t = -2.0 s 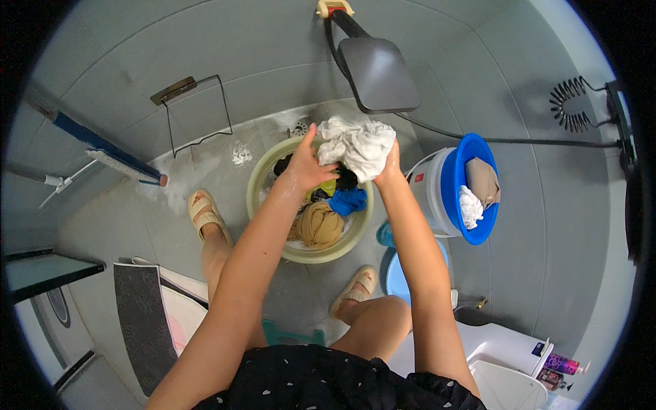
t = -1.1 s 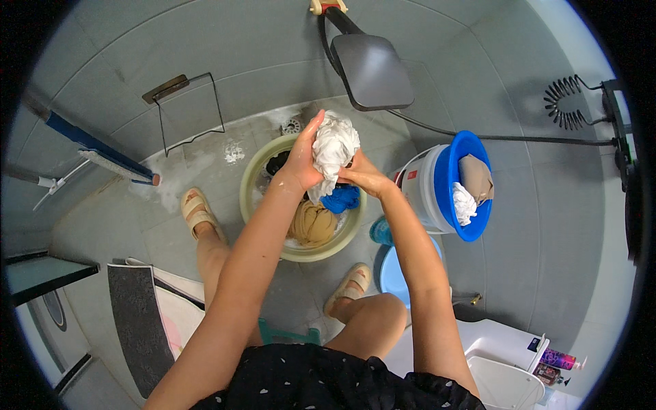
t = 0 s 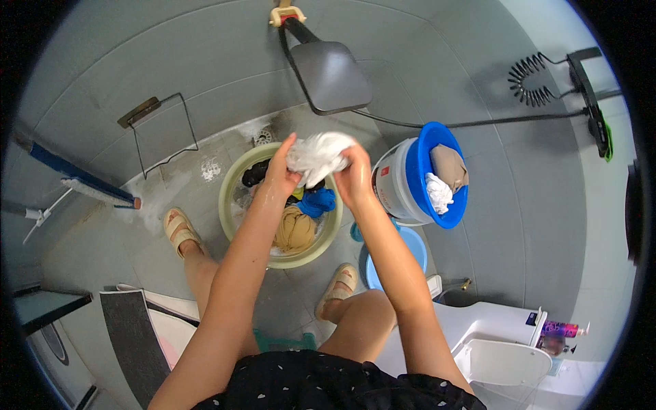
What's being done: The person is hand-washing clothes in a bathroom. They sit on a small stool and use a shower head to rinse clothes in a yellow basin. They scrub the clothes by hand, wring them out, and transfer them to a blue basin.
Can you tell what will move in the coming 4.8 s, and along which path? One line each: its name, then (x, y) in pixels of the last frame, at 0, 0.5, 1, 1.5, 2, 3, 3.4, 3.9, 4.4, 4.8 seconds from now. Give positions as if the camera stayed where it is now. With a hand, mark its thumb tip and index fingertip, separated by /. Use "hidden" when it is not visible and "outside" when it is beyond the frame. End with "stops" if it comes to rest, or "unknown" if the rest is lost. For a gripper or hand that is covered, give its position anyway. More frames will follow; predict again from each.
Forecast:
white garment: (320, 156) (318, 157) (288, 170) (306, 162) (316, 167) (313, 144) (310, 149) (292, 155) (306, 139) (321, 144)
left hand: (287, 133)/(307, 141) (297, 143)/(322, 144) (267, 124)/(303, 138) (280, 135)/(298, 131) (311, 144)/(319, 150) (324, 142)/(315, 122) (321, 158)/(323, 141) (275, 127)/(299, 139) (316, 119)/(304, 113) (337, 145)/(329, 135)
right hand: (345, 150)/(337, 131) (343, 140)/(314, 135) (292, 171)/(297, 150) (332, 152)/(343, 144) (341, 152)/(323, 140) (312, 125)/(297, 127) (299, 130)/(286, 136) (307, 142)/(307, 126) (329, 115)/(318, 116) (327, 122)/(310, 124)

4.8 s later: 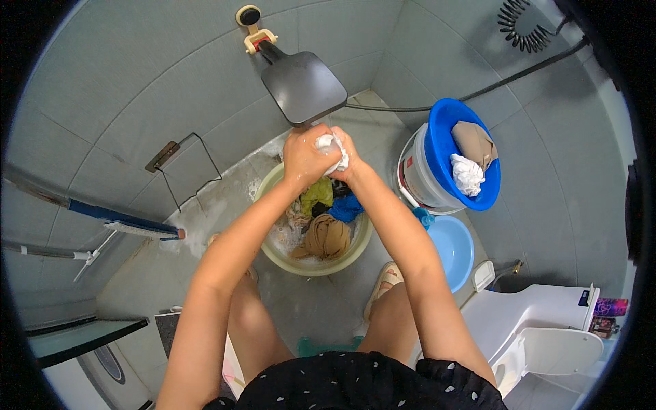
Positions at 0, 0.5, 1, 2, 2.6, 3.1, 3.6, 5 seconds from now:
white garment: (330, 150) (322, 177) (360, 185) (454, 147) stops
pale yellow basin: (313, 216) (313, 216) (313, 216) (314, 215) (313, 218) (314, 232) (313, 258) (319, 292)
left hand: (337, 148)/(328, 140) (329, 183)/(327, 173) (329, 192)/(324, 191) (325, 214)/(319, 209) (325, 217)/(320, 210) (321, 235)/(316, 225) (333, 284)/(324, 273) (331, 287)/(326, 277)
right hand: (327, 127)/(311, 134) (316, 153)/(312, 164) (371, 182)/(380, 171) (362, 217)/(375, 208) (368, 225)/(374, 223) (352, 265)/(364, 263) (341, 297)/(354, 293) (470, 168)/(460, 168)

